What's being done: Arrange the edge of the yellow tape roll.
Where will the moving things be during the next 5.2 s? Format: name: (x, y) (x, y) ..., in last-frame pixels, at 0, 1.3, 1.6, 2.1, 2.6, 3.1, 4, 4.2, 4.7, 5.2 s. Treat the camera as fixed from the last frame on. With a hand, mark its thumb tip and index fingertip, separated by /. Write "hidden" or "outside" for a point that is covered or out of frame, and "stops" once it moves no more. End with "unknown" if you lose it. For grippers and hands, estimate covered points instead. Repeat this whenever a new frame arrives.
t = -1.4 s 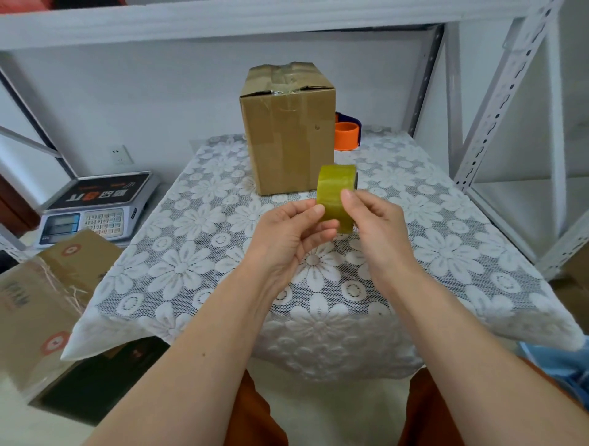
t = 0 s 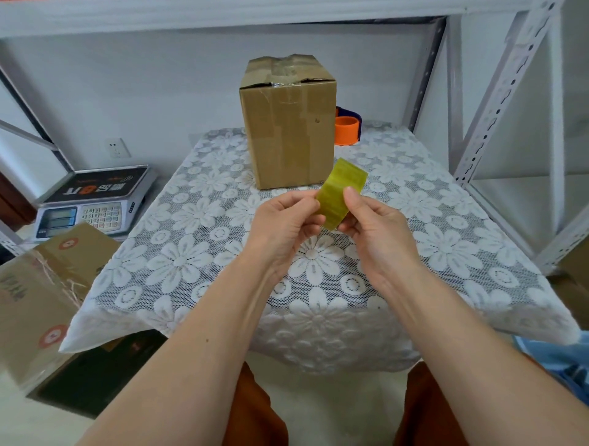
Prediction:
left hand: (319, 205)/(326, 198) (322, 192)/(326, 193) (321, 203)/(327, 191) (322, 198)/(326, 187) (318, 195)/(324, 186) (319, 194)/(325, 186) (334, 206)/(335, 197) (336, 210)/(335, 203) (336, 212)/(333, 206) (334, 213)/(328, 209)
right hand: (343, 190)/(330, 202) (345, 189)/(331, 200) (347, 189)/(330, 199) (343, 190)/(329, 200) (343, 191)/(332, 198) (343, 193)/(331, 198) (339, 180)/(340, 197) (332, 190)/(334, 191) (335, 188)/(331, 194) (333, 201)/(325, 190)

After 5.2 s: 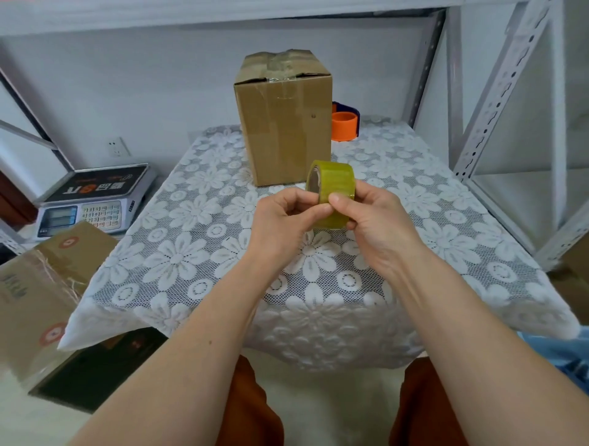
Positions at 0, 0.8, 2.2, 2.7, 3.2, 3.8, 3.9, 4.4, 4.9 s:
left hand: (330, 209)/(324, 205) (331, 213)/(326, 209) (330, 209)/(325, 207) (330, 207)/(324, 204) (323, 199)/(318, 199) (327, 203)/(319, 203) (325, 203)/(319, 202) stops
right hand: (328, 197)/(320, 186) (328, 190)/(322, 188) (334, 187)/(322, 185) (335, 189)/(323, 185) (335, 192)/(321, 184) (340, 184)/(331, 186) stops

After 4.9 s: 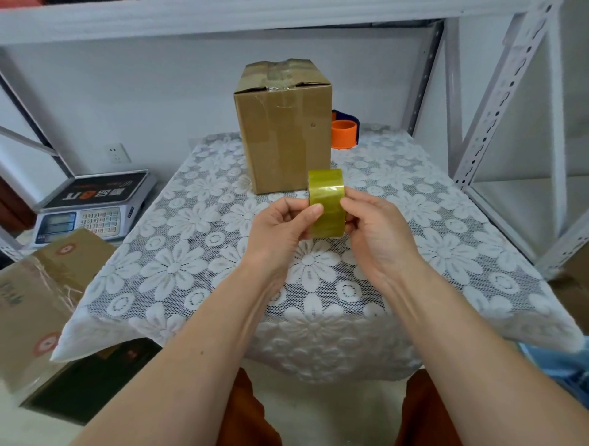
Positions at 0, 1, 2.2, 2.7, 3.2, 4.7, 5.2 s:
right hand: (339, 196)/(325, 192) (342, 186)/(329, 195) (335, 206)/(324, 198) (331, 201)/(318, 193) (328, 193)/(317, 194) (322, 205)/(313, 196) (334, 216)/(327, 182)

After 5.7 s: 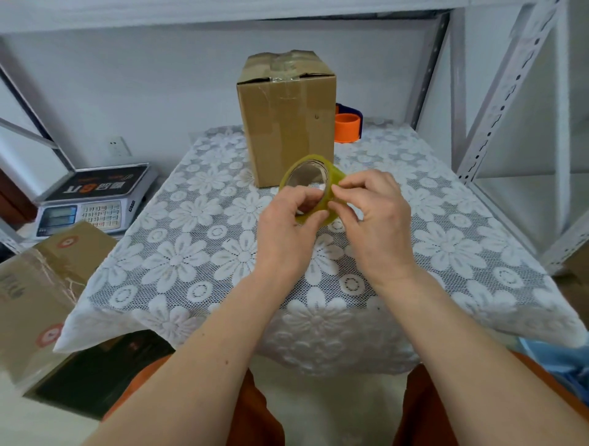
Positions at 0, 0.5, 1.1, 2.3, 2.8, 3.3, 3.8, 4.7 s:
yellow tape roll: (313, 189) (312, 190) (319, 197) (324, 199) (328, 198) (326, 200) stops
right hand: (333, 200)/(335, 191) (335, 201)/(338, 203) (335, 197)/(336, 199) (342, 192)/(340, 186) (350, 183)/(345, 170) (358, 179)/(354, 164) (346, 188)/(346, 187) (339, 191)/(340, 190)

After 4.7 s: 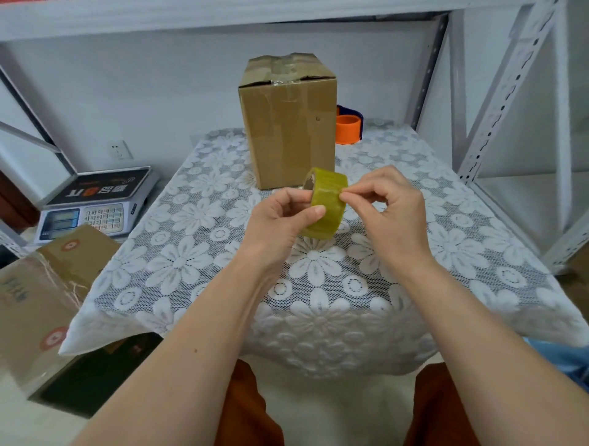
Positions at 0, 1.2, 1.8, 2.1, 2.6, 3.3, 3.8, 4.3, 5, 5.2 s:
left hand: (324, 212)/(320, 202) (328, 211)/(324, 200) (328, 209)/(324, 200) (328, 209)/(323, 199) (323, 205)/(319, 197) (316, 200)/(316, 196) (319, 207)/(318, 201) (316, 204)/(315, 198) (299, 199)/(307, 200) (299, 196)/(306, 199)
right hand: (341, 192)/(342, 192) (335, 191)/(338, 182) (337, 193)/(339, 198) (337, 194)/(339, 200) (330, 203)/(330, 211) (332, 202)/(349, 147) (324, 203)/(329, 202) (318, 208)/(322, 205) (320, 204)/(326, 198) (322, 207)/(334, 185)

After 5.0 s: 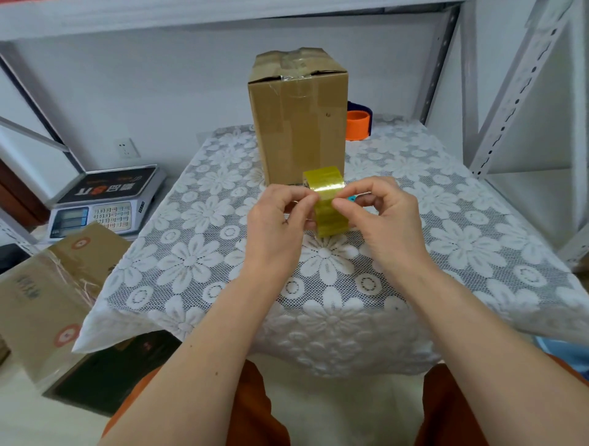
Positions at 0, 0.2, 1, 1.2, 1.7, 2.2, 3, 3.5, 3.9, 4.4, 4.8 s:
yellow tape roll: (327, 200) (329, 201) (331, 204) (331, 205) (330, 206) (328, 207) (327, 205) (328, 201) (333, 202) (350, 204) (375, 201)
left hand: (311, 196)/(320, 197) (311, 193)/(318, 196) (319, 198)/(321, 193) (320, 199)/(321, 199) (325, 198)/(321, 208) (324, 206)/(316, 210) (329, 204)/(326, 200) (312, 195)/(322, 194) (333, 213)/(335, 191) (342, 224)/(343, 196) (379, 211)/(370, 187)
right hand: (333, 201)/(339, 195) (335, 205)/(347, 182) (341, 190)/(339, 199) (343, 189)/(340, 200) (333, 196)/(339, 210) (330, 202)/(341, 210) (331, 194)/(347, 194) (342, 191)/(343, 186) (331, 196)/(333, 182) (351, 195)/(355, 198) (391, 189)/(400, 188)

